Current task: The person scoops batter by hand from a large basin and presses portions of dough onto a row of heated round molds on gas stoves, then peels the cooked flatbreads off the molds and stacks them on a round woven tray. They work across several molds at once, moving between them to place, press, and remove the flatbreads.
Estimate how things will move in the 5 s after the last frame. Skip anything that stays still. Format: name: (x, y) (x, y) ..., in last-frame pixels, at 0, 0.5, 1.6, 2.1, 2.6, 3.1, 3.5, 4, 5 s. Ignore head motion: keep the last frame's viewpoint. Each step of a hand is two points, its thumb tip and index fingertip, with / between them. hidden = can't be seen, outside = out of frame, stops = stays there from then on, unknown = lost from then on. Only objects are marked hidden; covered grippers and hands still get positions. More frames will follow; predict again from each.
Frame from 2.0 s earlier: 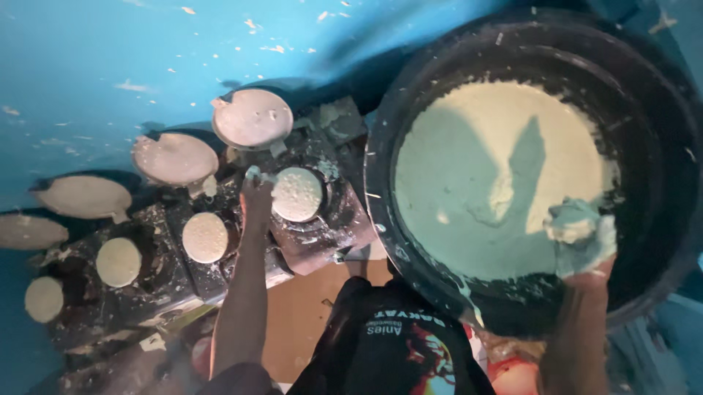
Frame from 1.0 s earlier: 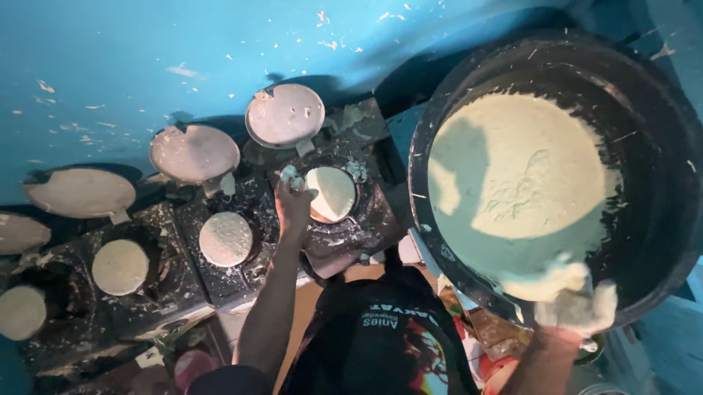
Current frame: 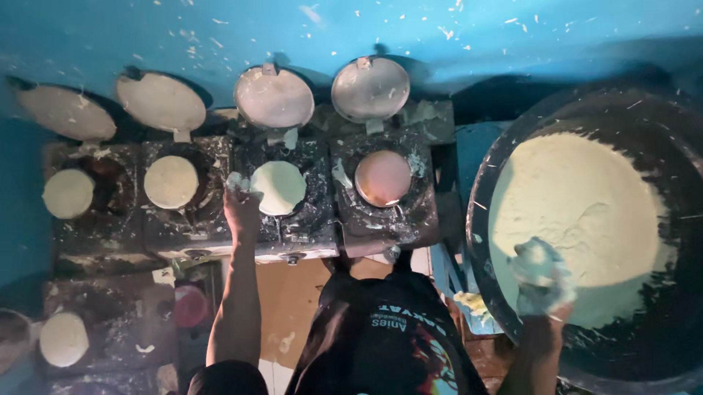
lump of sticky white dough: (538, 264) (467, 234) (387, 178) (396, 171) (390, 177) (386, 175) (383, 176) (427, 172) (295, 190)
stack of thin round flatbreads: (278, 187) (277, 185) (278, 186) (285, 190) (285, 189) (282, 187) (281, 190) (278, 193) (183, 183)
left hand: (260, 192)/(243, 176) (292, 203)/(276, 190) (292, 194)/(282, 179) (276, 214)/(280, 197) (289, 211)/(284, 194) (283, 206)/(279, 192) (298, 218)/(284, 198) (270, 226)/(279, 205) (188, 218)/(184, 198)
right hand: (563, 273)/(544, 253) (513, 249)/(479, 224) (385, 183)/(376, 168) (394, 184)/(395, 167) (378, 199)/(374, 183) (374, 187)/(367, 171) (386, 189)/(379, 173) (427, 165)/(422, 151) (281, 205)/(278, 192)

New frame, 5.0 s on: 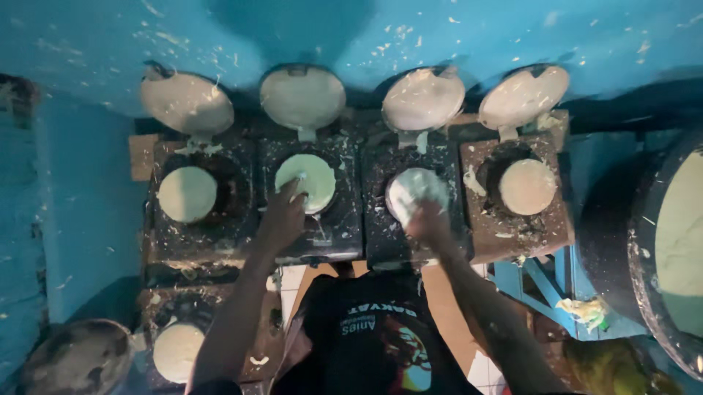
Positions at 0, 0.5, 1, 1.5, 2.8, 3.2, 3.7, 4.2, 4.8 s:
lump of sticky white dough: (417, 193) (431, 190) (430, 179) (464, 163) (306, 174) (326, 165) (345, 157) (382, 121) (334, 173)
stack of thin round flatbreads: (305, 182) (307, 186) (304, 180) (301, 181) (171, 353) (183, 345) (185, 350) (161, 354) (161, 354)
left hand: (309, 220)/(304, 198) (312, 218)/(305, 198) (325, 196)/(311, 185) (340, 191)/(307, 181) (204, 368)/(192, 357) (213, 373)/(201, 357) (216, 381)/(187, 366) (222, 221)/(195, 203) (208, 216)/(184, 189)
right hand: (401, 208)/(397, 195) (426, 201)/(426, 189) (416, 188)/(415, 176) (465, 154)/(459, 150) (288, 192)/(290, 176) (321, 194)/(324, 176) (331, 178)/(340, 164) (372, 137)/(380, 131) (346, 144)/(326, 158)

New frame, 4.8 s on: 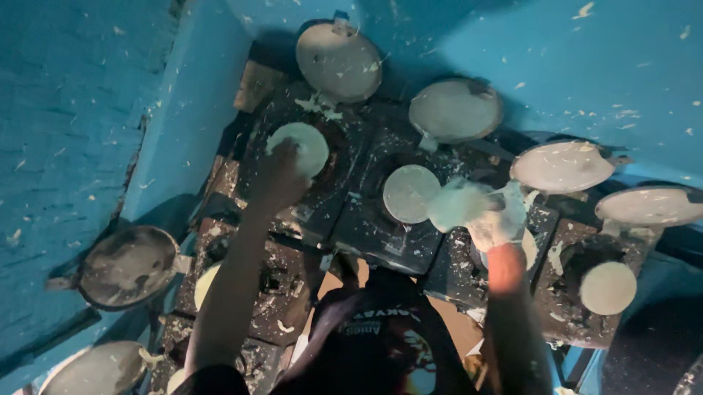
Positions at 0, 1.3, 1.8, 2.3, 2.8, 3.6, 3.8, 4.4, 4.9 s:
lump of sticky white dough: (464, 205) (303, 139) (294, 149) (308, 120) (335, 99) (216, 267) (217, 300) (237, 262) (229, 261)
stack of thin round flatbreads: (208, 287) (235, 282) (232, 279) (231, 276) (228, 283) (191, 382) (199, 371) (196, 372) (190, 378)
left hand: (305, 178)/(295, 142) (262, 306)/(253, 296) (261, 299)/(242, 282) (262, 296)/(239, 283) (267, 285)/(239, 284) outside/(200, 392) (233, 391)/(210, 383) (222, 385)/(199, 378) (209, 371)/(192, 376)
right hand: (494, 186)/(461, 186) (313, 177)/(310, 165) (294, 165)/(292, 148) (305, 125)/(308, 106) (334, 106)/(337, 82) (216, 285)/(204, 271) (223, 322)/(206, 314) (235, 279)/(227, 267) (226, 272)/(220, 258)

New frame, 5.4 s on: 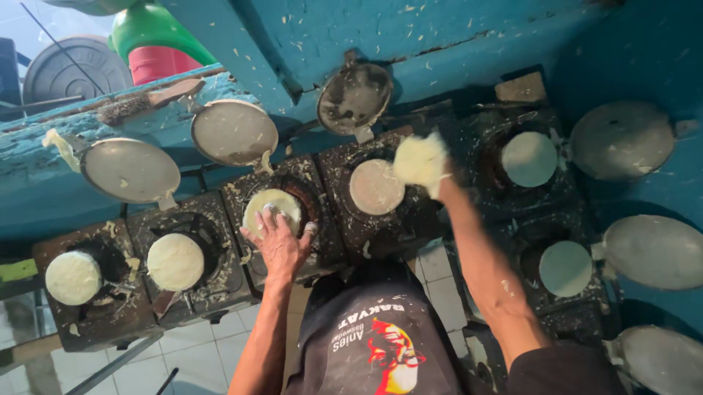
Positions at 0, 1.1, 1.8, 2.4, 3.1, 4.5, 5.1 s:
lump of sticky white dough: (421, 160) (280, 210) (298, 208) (265, 211) (327, 209) (197, 250) (193, 230)
stack of thin round flatbreads: (272, 214) (179, 257) (182, 254) (184, 255) (184, 248) (86, 270) (92, 268)
left hand: (309, 230)/(281, 216) (189, 282)/(182, 265) (207, 276)/(194, 264) (210, 276)/(195, 265) (192, 268)/(180, 255) (112, 297)/(95, 280) (123, 299)/(102, 279)
right hand: (425, 153)/(430, 145) (262, 231)/(258, 212) (280, 219)/(286, 197) (282, 182)/(296, 177) (335, 189)/(330, 178) (190, 254)/(190, 236) (187, 219)/(184, 211)

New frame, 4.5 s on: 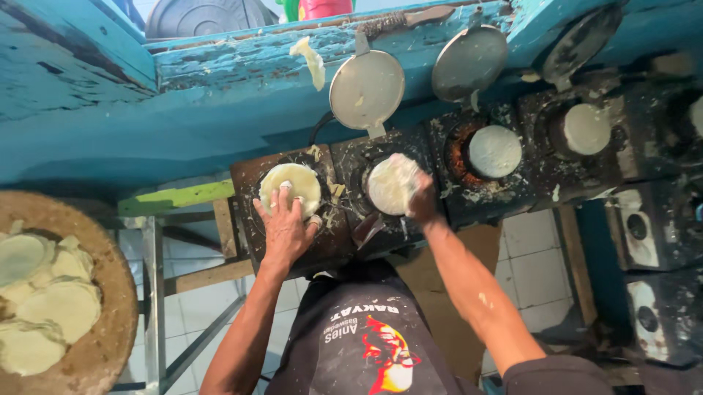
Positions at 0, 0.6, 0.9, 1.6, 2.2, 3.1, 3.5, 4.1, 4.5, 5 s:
lump of sticky white dough: (400, 181) (414, 156) (424, 172) (338, 228) (287, 248) (323, 204) (308, 195) (294, 186) (325, 204) (398, 245)
stack of thin round flatbreads: (290, 191) (287, 192) (287, 191) (32, 265) (54, 277) (55, 287) stops
left hand: (315, 221)/(297, 202) (314, 226)/(295, 205) (309, 223)/(297, 201) (18, 272)/(23, 271) (36, 303)/(0, 299) (178, 260)/(174, 238) (232, 204)/(255, 192) (235, 204)/(257, 194) (235, 238)/(250, 220) (312, 282)/(309, 263)
right hand: (395, 184)/(390, 167) (416, 143)/(404, 137) (439, 148)/(409, 158) (347, 197)/(319, 206) (287, 221)/(276, 220) (309, 205)/(303, 196) (291, 204)/(296, 186) (283, 193)/(277, 173) (321, 202)/(315, 188) (416, 240)/(402, 229)

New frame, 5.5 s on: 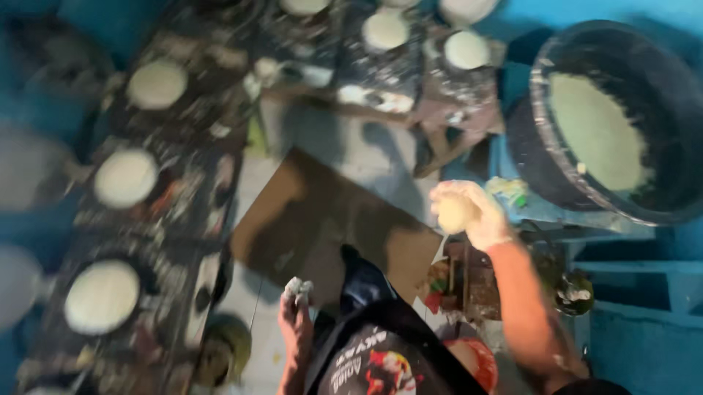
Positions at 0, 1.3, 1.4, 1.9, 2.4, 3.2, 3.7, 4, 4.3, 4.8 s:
lump of sticky white dough: (456, 210) (595, 184) (611, 187) (635, 186) (659, 185) (608, 191) (628, 186) (603, 179) (619, 152) (609, 170)
left hand: (301, 297)/(297, 284) (443, 50)/(436, 36) (435, 50)/(427, 42) (451, 42)/(445, 43) (441, 34)/(436, 45) (449, 29)/(445, 41) (448, 30)/(443, 39) (456, 44)/(438, 41) (479, 88)/(460, 61) (451, 68)/(459, 67)
right hand: (469, 187)/(441, 188) (580, 170)/(567, 183) (607, 179)/(595, 192) outside/(698, 172) (680, 175)/(658, 172) (646, 190)/(615, 189) (666, 192)/(643, 177) (620, 175)/(605, 174) (650, 154)/(629, 145) (639, 171)/(621, 162)

